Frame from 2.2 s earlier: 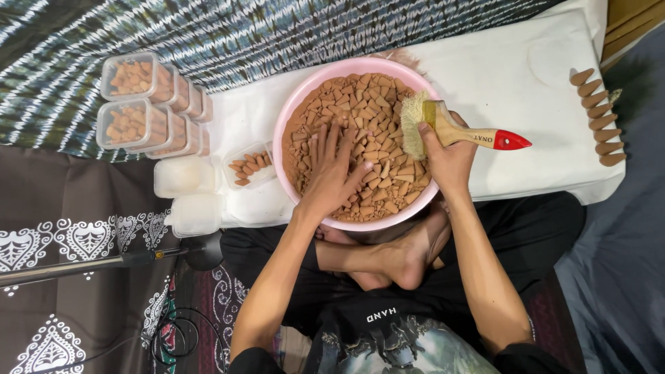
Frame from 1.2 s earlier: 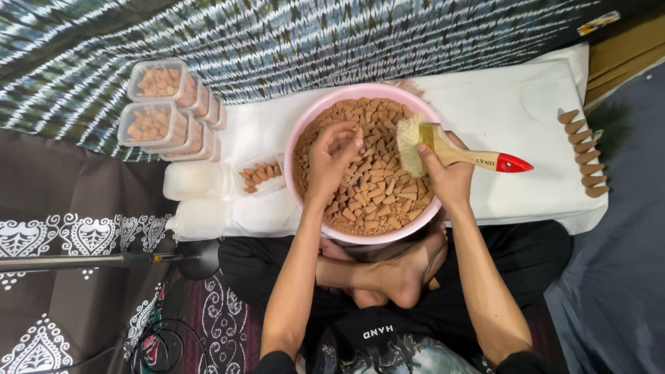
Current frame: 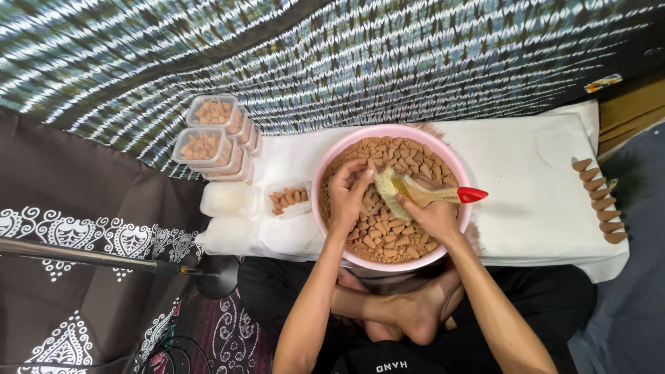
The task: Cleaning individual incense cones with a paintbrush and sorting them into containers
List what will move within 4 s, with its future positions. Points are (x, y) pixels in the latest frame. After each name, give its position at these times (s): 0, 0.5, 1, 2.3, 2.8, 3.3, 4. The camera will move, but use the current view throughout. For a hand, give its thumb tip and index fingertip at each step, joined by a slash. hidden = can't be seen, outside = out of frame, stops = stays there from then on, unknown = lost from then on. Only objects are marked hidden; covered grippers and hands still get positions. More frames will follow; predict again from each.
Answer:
wooden paintbrush with red-tipped handle: (422, 194) (446, 182) (443, 188) (433, 188) (439, 182) (438, 187) (441, 183)
small brown incense cone: (371, 167) (393, 184) (387, 181) (381, 173) (387, 181) (383, 179) (392, 185)
left hand: (372, 172)/(369, 161) (399, 189)/(395, 174) (392, 185)/(388, 172) (382, 178)/(380, 163) (391, 187)/(388, 172) (388, 183)/(384, 169) (396, 188)/(393, 175)
right hand: (391, 187)/(403, 189) (409, 179)/(421, 165) (406, 187)/(412, 180) (402, 184)/(410, 181) (405, 179)/(411, 173) (401, 188)/(408, 182) (409, 173)/(413, 173)

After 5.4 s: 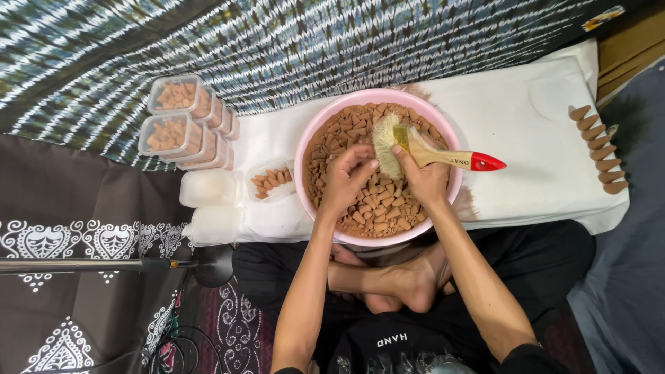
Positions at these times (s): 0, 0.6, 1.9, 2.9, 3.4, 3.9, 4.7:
wooden paintbrush with red-tipped handle: (427, 154) (428, 154) (423, 159) (427, 153) (423, 151) (435, 141) (424, 149)
small brown incense cone: (375, 158) (375, 159) (368, 153) (372, 157) (364, 151) (383, 164) (369, 153)
left hand: (378, 161)/(376, 146) (380, 164)/(374, 147) (371, 159)/(368, 143) (376, 162)/(370, 145) (368, 156)/(360, 141) (389, 169)/(381, 153) (373, 158)/(368, 143)
right hand: (395, 146)/(401, 140) (394, 150)/(399, 141) (387, 155)/(394, 149) (390, 151)/(394, 142) (382, 159)/(388, 146) (391, 141)/(407, 127) (391, 154)/(397, 135)

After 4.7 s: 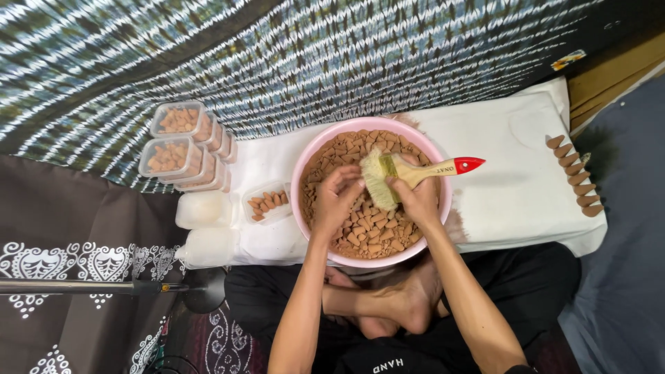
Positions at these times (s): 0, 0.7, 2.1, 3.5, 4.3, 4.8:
small brown incense cone: (362, 177) (364, 177) (366, 181) (349, 163) (365, 178) (362, 177)
left hand: (366, 182)/(361, 168) (367, 183)/(362, 170) (367, 188)/(366, 173) (347, 166)/(344, 153) (369, 182)/(363, 169) (366, 182)/(360, 166)
right hand: (383, 178)/(388, 160) (390, 178)/(394, 180) (391, 179)/(393, 164) (379, 181)/(383, 166) (390, 173)/(393, 179) (390, 174)/(391, 177)

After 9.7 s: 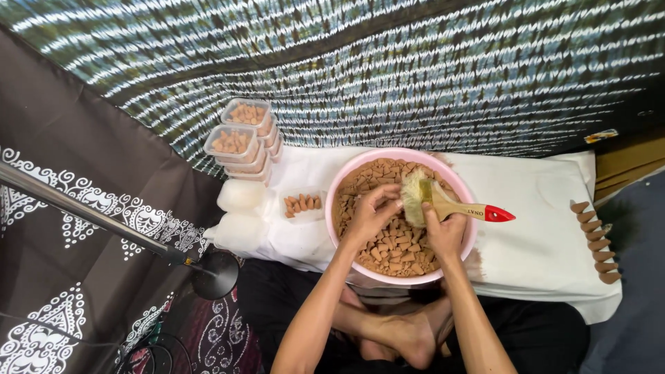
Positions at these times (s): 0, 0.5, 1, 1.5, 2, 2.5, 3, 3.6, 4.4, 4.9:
right hand: (421, 201)/(423, 207) (417, 206)/(420, 210) (420, 203)/(423, 209) (423, 197)/(424, 207) (426, 198)/(426, 203) (424, 199)/(424, 203) (421, 202)/(426, 194) stops

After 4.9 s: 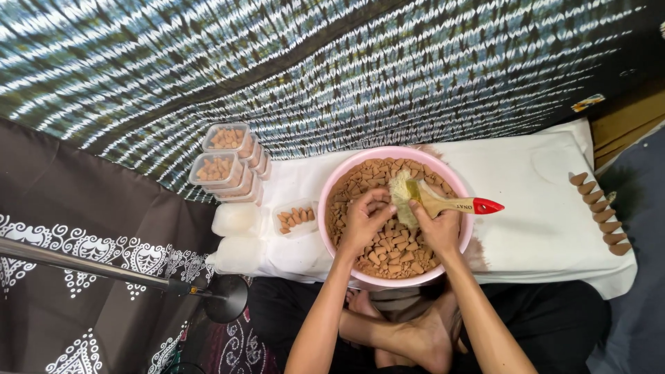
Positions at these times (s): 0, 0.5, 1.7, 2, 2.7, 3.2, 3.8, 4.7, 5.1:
wooden paintbrush with red-tipped handle: (436, 203) (435, 208) (428, 208) (443, 207) (455, 207) (454, 207) (474, 201) (480, 203) (482, 203)
small brown incense cone: (392, 203) (375, 187) (379, 189) (378, 186) (291, 220) hidden hidden hidden hidden
left hand: (396, 207)/(390, 192) (374, 187)/(372, 176) (384, 196)/(381, 181) (376, 188)/(373, 180) (292, 225)/(293, 220) (296, 227)/(296, 224) (351, 209)/(354, 197) (386, 211)/(384, 207) (408, 189)/(411, 174)
right hand: (412, 197)/(412, 195) (407, 210)/(412, 197) (404, 208)/(407, 204) (417, 206)/(424, 198) (429, 207)/(433, 192) (430, 206)/(433, 191) (445, 198)/(451, 190) (450, 197)/(456, 192) (452, 198)/(456, 194)

